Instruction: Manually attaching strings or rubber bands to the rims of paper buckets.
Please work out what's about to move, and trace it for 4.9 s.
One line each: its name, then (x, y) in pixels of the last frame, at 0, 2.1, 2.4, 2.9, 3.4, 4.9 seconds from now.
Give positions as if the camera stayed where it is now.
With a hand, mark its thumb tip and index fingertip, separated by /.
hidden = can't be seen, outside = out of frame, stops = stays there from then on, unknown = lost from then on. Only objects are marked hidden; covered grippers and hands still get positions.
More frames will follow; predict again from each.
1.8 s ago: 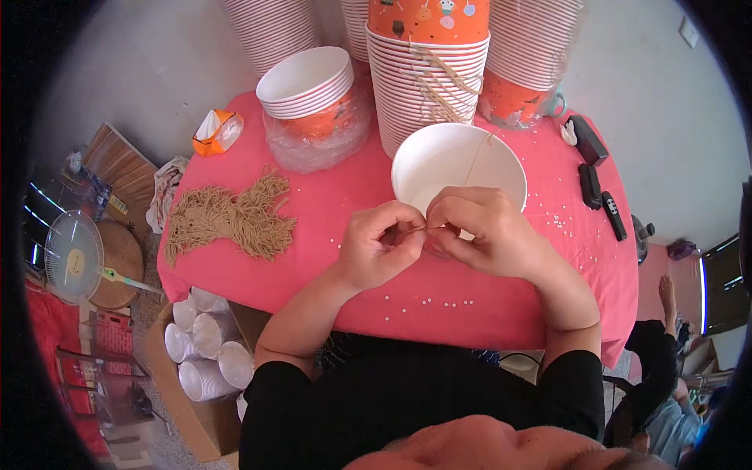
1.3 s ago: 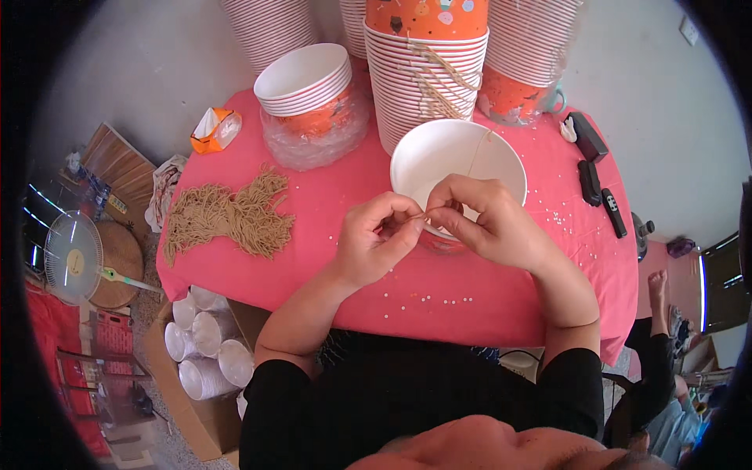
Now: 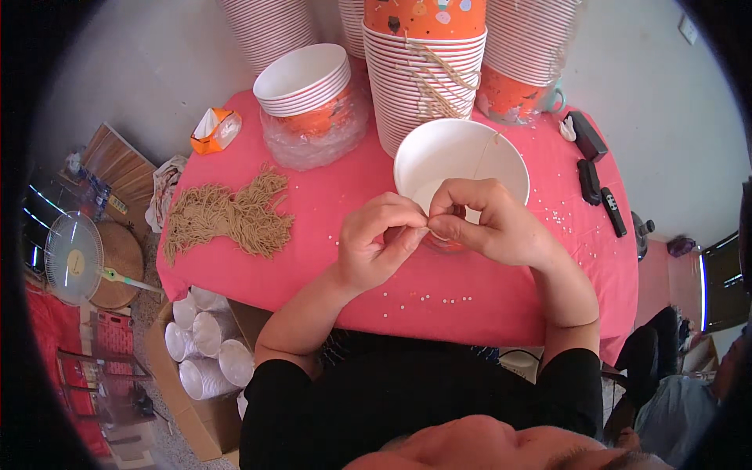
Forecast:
piece of tan twine: (482, 161) (478, 159) (476, 160) (479, 155) (438, 193) (466, 166)
left hand: (422, 226)/(422, 222) (406, 208)/(409, 203) (414, 215)/(417, 208) (418, 213)/(419, 207) (419, 219)/(421, 215) (416, 232)/(419, 219)
right hand: (434, 225)/(439, 225) (437, 231)/(422, 201) (437, 228)/(425, 200) (445, 221)/(437, 201) (454, 202)/(461, 196) (441, 249)/(431, 224)

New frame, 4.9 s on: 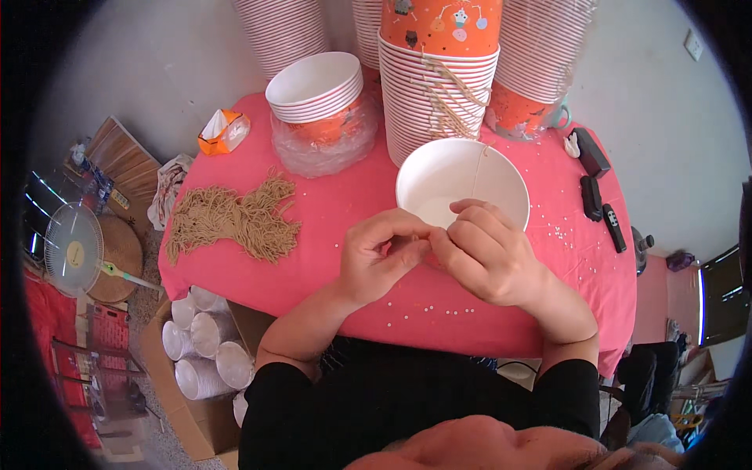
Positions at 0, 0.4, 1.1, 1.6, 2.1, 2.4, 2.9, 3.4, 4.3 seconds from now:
orange Halloween paper bucket: (462, 188) (462, 188) (458, 199) (465, 199) (456, 196) (434, 199) (538, 6) outside (440, 16)
piece of tan twine: (476, 182) (476, 182) (476, 221) (494, 204) (496, 198) (454, 183) hidden hidden hidden
left hand: (425, 244)/(428, 232) (418, 251)/(414, 244) (429, 251)/(427, 245) (437, 254)/(436, 242) (418, 225)/(402, 211) (356, 173)/(363, 168) (395, 185)/(397, 173) (397, 192)/(397, 178) (404, 194)/(405, 186)
right hand: (449, 262)/(441, 238) (448, 266)/(437, 243) (493, 233)/(489, 210) (512, 205)/(513, 185) (545, 214)/(540, 201) (505, 267)/(482, 215) unknown

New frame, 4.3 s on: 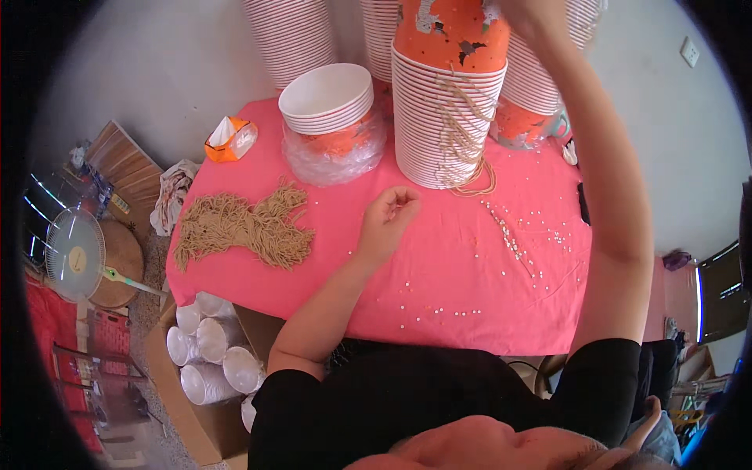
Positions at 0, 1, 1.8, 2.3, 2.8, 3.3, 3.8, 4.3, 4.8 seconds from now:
orange Halloween paper bucket: (451, 35) (453, 55) stops
orange Halloween paper bucket: (325, 92) (308, 111) (419, 208) (441, 215) (442, 214) (449, 212) (479, 210) stops
piece of tan twine: hidden hidden hidden hidden hidden (315, 218) (430, 253) (435, 267) (443, 265)
short stack of paper buckets in plastic wrap: (333, 129) (316, 162) (302, 134) (317, 128) stops
left hand: (415, 204)/(416, 196) (383, 179)/(358, 149) (292, 155)/(275, 146) (264, 202)/(261, 193) (285, 222)/(287, 215) (311, 224)/(308, 220) (416, 261)/(418, 253) (426, 271)/(429, 265) (438, 274)/(441, 265)
right hand: outside (346, 132)/(346, 125) (467, 243)/(465, 230) (456, 273)/(453, 260) (462, 262)/(460, 256) (475, 260)/(471, 253) (471, 282)/(468, 253) (461, 273)/(463, 261) (459, 271)/(462, 264)

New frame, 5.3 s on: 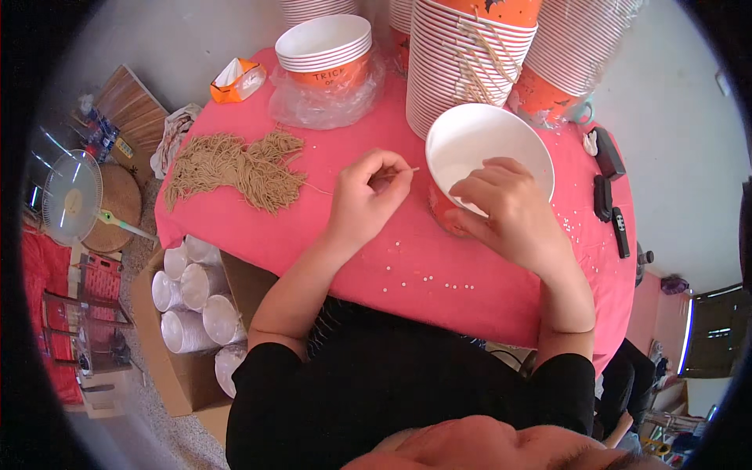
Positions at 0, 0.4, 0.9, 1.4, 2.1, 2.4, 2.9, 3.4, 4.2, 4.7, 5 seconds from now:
orange Halloween paper bucket: (488, 163) (487, 164) (485, 167) (485, 171) (484, 171) (484, 173) (479, 175) (489, 189) stops
piece of tan twine: (329, 195) (330, 192) (333, 193) (332, 191) (334, 188) (332, 189) (322, 188) (326, 188) (447, 175) (471, 183) (482, 188)
left hand: (407, 178)/(405, 173) (411, 169)/(410, 163) (411, 171)/(412, 167) (426, 163)/(424, 154) (432, 156)/(431, 148) (426, 163)/(423, 157) (409, 185)/(407, 179) (411, 200)/(410, 192) (416, 199)/(417, 175) (362, 192)/(377, 189) (372, 180)/(391, 165)
right hand: (458, 215)/(467, 197) (460, 218)/(474, 210) (460, 225)/(465, 210) (505, 190)/(498, 179) (503, 194)/(495, 182) (500, 204)/(489, 190) (475, 235)/(468, 219) (457, 238)/(455, 229) (483, 175)/(483, 167) (632, 185)/(632, 185) (577, 178)/(578, 163)

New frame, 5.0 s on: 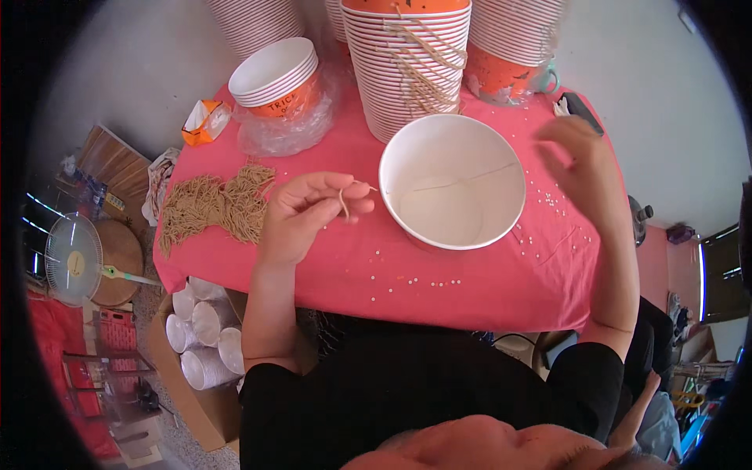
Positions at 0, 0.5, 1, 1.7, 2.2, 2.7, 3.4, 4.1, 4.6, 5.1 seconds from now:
piece of tan twine: (444, 186) (443, 193) (408, 167) (402, 177) (406, 191) (400, 194) (404, 200) (393, 191) (394, 190) (399, 181)
left hand: (334, 200)/(349, 182) (370, 157)/(375, 154) (403, 199)/(409, 194) (386, 177)/(397, 175) (387, 190)/(393, 186) (394, 203)/(397, 190) (398, 202)/(395, 198) (384, 190)/(383, 182) (378, 191)/(385, 186) (377, 197)/(383, 190)
right hand: (546, 153)/(545, 138) (472, 179)/(471, 171) (428, 147)/(428, 138) (424, 180)/(420, 171) (422, 191)/(428, 183) (413, 197)/(418, 185) (408, 197)/(419, 193) (405, 201)/(406, 189) (406, 195)/(404, 185) (418, 186)/(428, 175)

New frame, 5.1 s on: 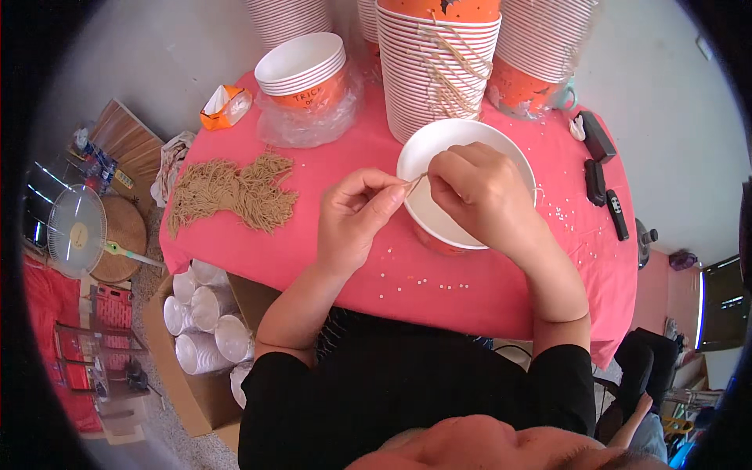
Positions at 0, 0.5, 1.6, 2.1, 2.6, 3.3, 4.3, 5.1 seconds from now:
orange Halloween paper bucket: (464, 186) (464, 186) (464, 185) (447, 171) (453, 168) (453, 168) (448, 171) (462, 161)
piece of tan twine: (418, 180) (417, 186) (459, 152) (474, 150) (459, 149) (419, 152) (449, 156) (467, 141)
left hand: (396, 193)/(403, 187) (400, 182)/(400, 168) (389, 215)/(392, 201) (379, 147)/(382, 134) (402, 189)/(418, 191) (416, 199)/(419, 190) (417, 227)/(420, 211) (402, 241)/(417, 227)
right hand: (436, 186)/(446, 176) (442, 193)/(444, 182) (521, 127)/(516, 120) (507, 168)/(495, 145) (543, 109)/(533, 96) (441, 204)/(418, 172) (468, 210)/(464, 208) (470, 235)/(473, 234)

